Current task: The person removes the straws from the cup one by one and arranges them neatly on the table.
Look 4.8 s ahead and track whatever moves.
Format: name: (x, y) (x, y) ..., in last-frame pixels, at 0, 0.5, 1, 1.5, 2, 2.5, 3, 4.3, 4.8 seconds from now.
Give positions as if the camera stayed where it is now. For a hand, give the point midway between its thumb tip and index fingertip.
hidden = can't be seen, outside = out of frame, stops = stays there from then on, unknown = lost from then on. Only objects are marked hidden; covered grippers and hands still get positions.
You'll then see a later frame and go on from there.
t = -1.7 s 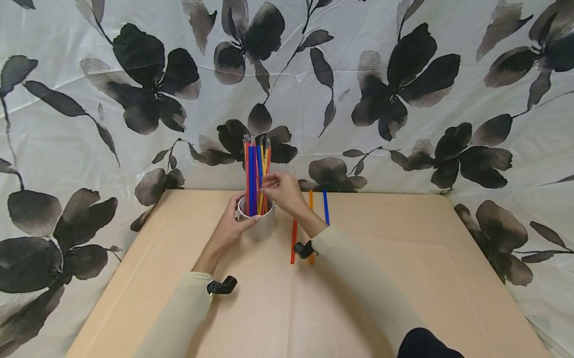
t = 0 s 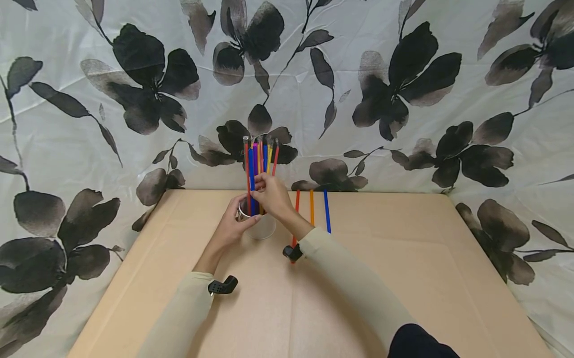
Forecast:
blue straw: (252, 182) (257, 182) (262, 176) (267, 169) (277, 164) (287, 161) (296, 170) (331, 194) (340, 205)
right hand: (249, 186) (254, 180) (258, 170) (264, 164) (273, 156) (286, 151) (295, 158) (331, 179) (341, 190)

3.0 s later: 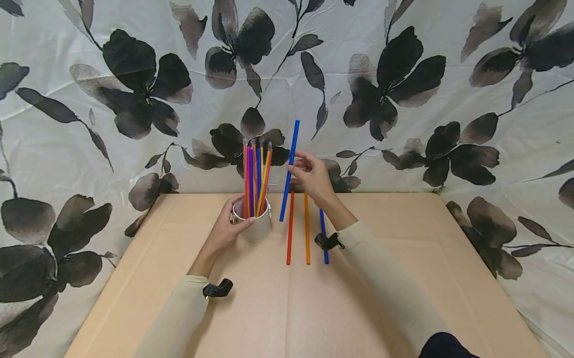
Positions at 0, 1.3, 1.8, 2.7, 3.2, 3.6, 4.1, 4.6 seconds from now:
blue straw: (290, 171) (323, 193) (332, 203) (339, 213) (339, 218) (335, 227) stops
right hand: (288, 160) (324, 179) (334, 189) (339, 199) (338, 203) (335, 211) stops

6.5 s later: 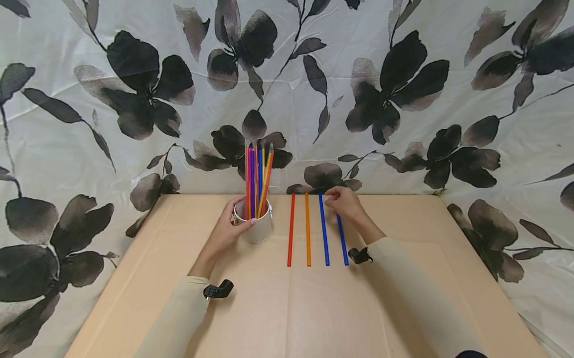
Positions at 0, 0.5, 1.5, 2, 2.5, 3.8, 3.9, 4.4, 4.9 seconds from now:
blue straw: (260, 180) (260, 180) (260, 180) (260, 180) (260, 180) (253, 185) (252, 185) (247, 186) (246, 186)
right hand: (325, 199) (310, 193) (273, 185) (260, 183) (258, 180) (254, 175) (253, 176) (249, 186) (247, 190)

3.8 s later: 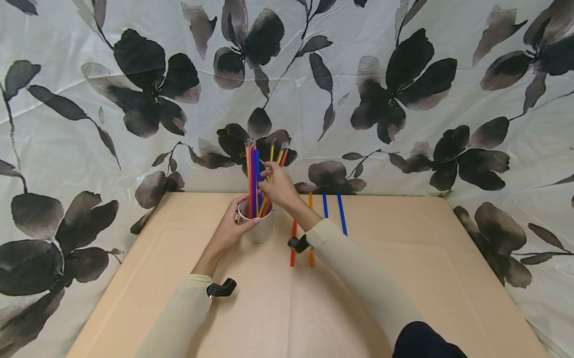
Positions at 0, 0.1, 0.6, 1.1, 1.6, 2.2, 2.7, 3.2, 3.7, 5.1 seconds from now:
blue straw: (258, 183) (258, 183) (253, 184) (251, 184) (254, 182) (254, 179) (258, 173) (262, 167) (263, 162) (301, 174)
right hand: (259, 173) (258, 174) (254, 184) (252, 188) (252, 185) (252, 177) (256, 168) (259, 162) (261, 158) (300, 167)

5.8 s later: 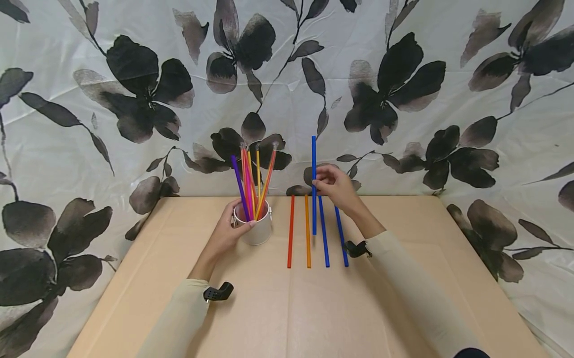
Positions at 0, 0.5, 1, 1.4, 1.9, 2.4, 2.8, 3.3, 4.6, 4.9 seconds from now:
blue straw: (314, 185) (328, 194) (344, 206) (351, 215) (354, 225) (352, 228) (350, 225) (341, 230) stops
right hand: (313, 177) (328, 184) (343, 193) (352, 199) (355, 209) (355, 215) (352, 215) (354, 210) (286, 192) (265, 192)

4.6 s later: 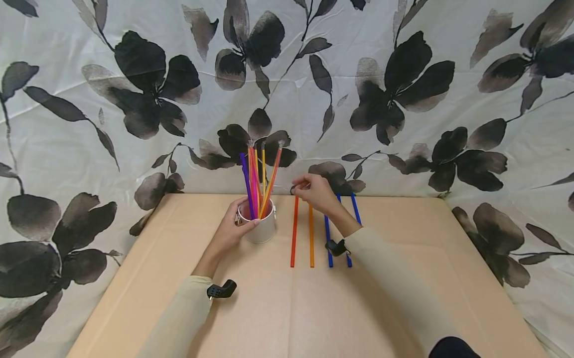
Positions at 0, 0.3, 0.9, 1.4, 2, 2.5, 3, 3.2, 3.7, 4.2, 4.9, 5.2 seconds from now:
purple straw: (248, 186) (248, 186) (248, 186) (254, 183) (260, 177) (276, 161) (304, 163) (313, 167) (332, 184) (356, 204) (375, 225) (376, 231)
right hand: (292, 188) (272, 189) (252, 191) (251, 192) (255, 176) (272, 159) (302, 158) (310, 162) (330, 177) (354, 196) (373, 218) (373, 223)

